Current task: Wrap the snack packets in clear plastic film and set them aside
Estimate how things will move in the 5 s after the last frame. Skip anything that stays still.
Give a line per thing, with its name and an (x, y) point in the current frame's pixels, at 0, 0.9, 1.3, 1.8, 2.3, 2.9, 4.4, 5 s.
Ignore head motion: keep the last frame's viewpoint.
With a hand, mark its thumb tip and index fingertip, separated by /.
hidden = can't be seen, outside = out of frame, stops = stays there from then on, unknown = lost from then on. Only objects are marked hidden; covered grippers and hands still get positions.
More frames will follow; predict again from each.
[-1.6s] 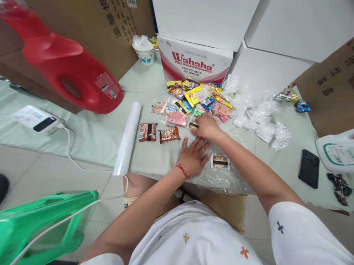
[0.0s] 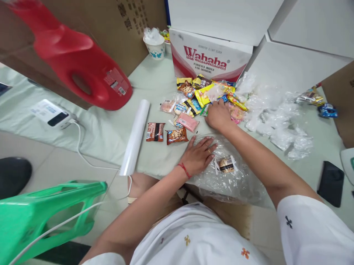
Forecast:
clear plastic film sheet: hidden (227, 182) (227, 181) (225, 183) (232, 184) (238, 175) (234, 181) (232, 182)
green snack packet: (205, 110) (226, 168) (226, 168) (226, 168) (226, 168) hidden hidden hidden
white and blue snack packet: (178, 123) (178, 123) (174, 123) (228, 153) (229, 165) (232, 161) hidden (230, 163)
pink snack packet: (188, 122) (188, 122) (199, 131) (217, 143) (226, 141) (233, 137) (238, 123) (238, 123)
right hand: (205, 115)/(209, 109) (217, 155)/(211, 145) (182, 126)/(173, 122) (227, 161)/(212, 139) (229, 169)/(223, 151) (229, 127)/(232, 122) (231, 169)/(223, 168) (233, 171)/(222, 170)

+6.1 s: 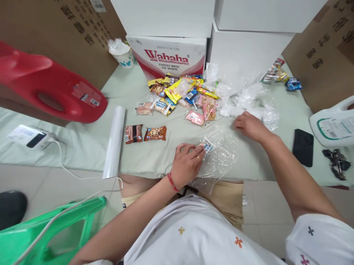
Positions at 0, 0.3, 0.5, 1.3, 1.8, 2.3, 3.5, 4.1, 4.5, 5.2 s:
clear plastic film sheet: (216, 157) (216, 154) (217, 151) (196, 155) (197, 153) (204, 149) (195, 163) (203, 145) (208, 140) (282, 97)
white and blue snack packet: (206, 146) (205, 147) (207, 146) (197, 153) (197, 153) (200, 150) (195, 157) (203, 145) (205, 139) (282, 97)
left hand: (202, 158)/(208, 153) (204, 158)/(210, 152) (204, 159)/(211, 154) (194, 162)/(188, 157) (162, 153)/(168, 147) (196, 150)/(193, 140) (191, 148)/(196, 148) (204, 158)/(205, 143) (211, 138)/(206, 134) (186, 148)/(187, 145)

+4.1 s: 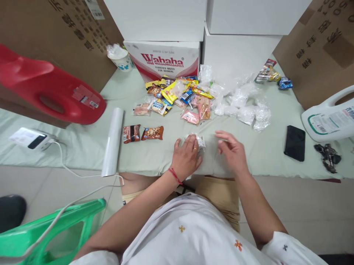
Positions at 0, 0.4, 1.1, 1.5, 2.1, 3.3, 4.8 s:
clear plastic film sheet: (198, 143) (201, 138) (273, 97) (277, 81) stops
white and blue snack packet: (198, 142) (199, 137) (273, 97) (277, 81) stops
clear plastic film sheet: hidden hidden (244, 120) (243, 117) (205, 147) (203, 150) (188, 150)
left hand: (200, 155)/(200, 140) (205, 135)/(200, 132) (182, 146)/(183, 143) (184, 149)/(186, 146) (197, 139)/(197, 144) (184, 145)/(183, 152) (167, 138)/(165, 145)
right hand: (218, 142)/(214, 137) (224, 147)/(224, 140) (278, 83)/(276, 90) (241, 102)/(243, 99) (214, 153)/(208, 152) (220, 141)/(220, 141) (194, 165)/(192, 156)

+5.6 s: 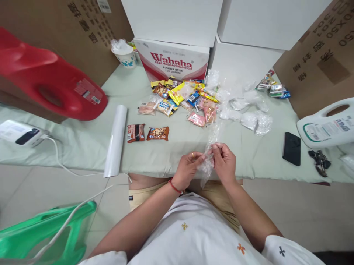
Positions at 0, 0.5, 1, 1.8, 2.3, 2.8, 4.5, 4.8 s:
pink snack packet: (210, 114) (210, 114) (210, 114) (210, 114) (210, 114) (210, 114) (201, 106) (206, 108)
clear plastic film sheet: (210, 153) (217, 157) (209, 151) (212, 155) (208, 153) (205, 155) (202, 152) (202, 152)
left hand: (208, 155)/(206, 158) (215, 168)/(213, 160) (192, 145)/(194, 154) (205, 135)/(202, 139) (181, 135)/(179, 137) (190, 146)/(193, 138) (183, 145)/(187, 136) (183, 144)/(187, 136)
right hand: (213, 145)/(211, 148) (221, 142)/(219, 145) (218, 156)/(218, 157) (231, 162)/(231, 163) (234, 148)/(237, 143) (229, 150)/(229, 147) (201, 111)/(207, 102) (206, 109)/(210, 106)

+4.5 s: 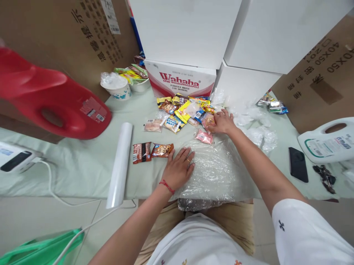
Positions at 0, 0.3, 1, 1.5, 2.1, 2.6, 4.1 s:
pink snack packet: (209, 122) (214, 125) (221, 134) (203, 166) (201, 167) (207, 171) (215, 168)
clear plastic film sheet: (213, 171) (213, 171) (214, 173) (209, 179) (209, 178) (208, 179) (203, 164)
left hand: (193, 164)/(196, 154) (192, 163)/(196, 153) (193, 164)/(196, 154) (191, 164)/(196, 153) (191, 163)/(197, 153) (192, 162)/(195, 152) (209, 171)/(216, 167)
right hand: (208, 127)/(213, 118) (213, 124)/(216, 121) (219, 140)/(218, 129) (205, 171)/(202, 156) (203, 173)/(198, 160) (207, 182)/(202, 160) (221, 163)/(216, 164)

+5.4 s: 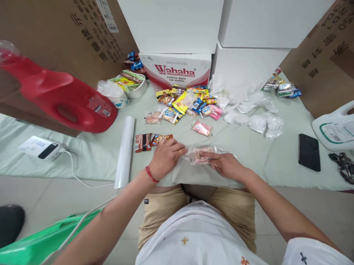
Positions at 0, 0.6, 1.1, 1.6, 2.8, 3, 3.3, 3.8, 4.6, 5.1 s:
pink snack packet: (201, 156) (213, 157) (205, 157) (218, 156) (277, 86) stops
clear plastic film sheet: (200, 157) (223, 157) (205, 159) (217, 156) (277, 87) stops
clear plastic film sheet: (274, 126) (274, 126) (274, 126) (274, 126) (274, 126) (274, 126) (273, 127) (219, 158) (205, 151) (203, 153)
left hand: (183, 152)/(190, 153) (210, 155)/(212, 156) (209, 156)/(203, 157) (217, 154)/(214, 158) (196, 156)/(197, 158) (194, 155)/(196, 153) (191, 154)/(192, 151) (219, 157)/(217, 164) (195, 153)/(196, 161) (185, 147)/(182, 153)
right hand: (216, 164)/(212, 171) (232, 148)/(230, 144) (211, 150)/(210, 154) (224, 165)/(220, 154) (290, 95)/(294, 94) unknown

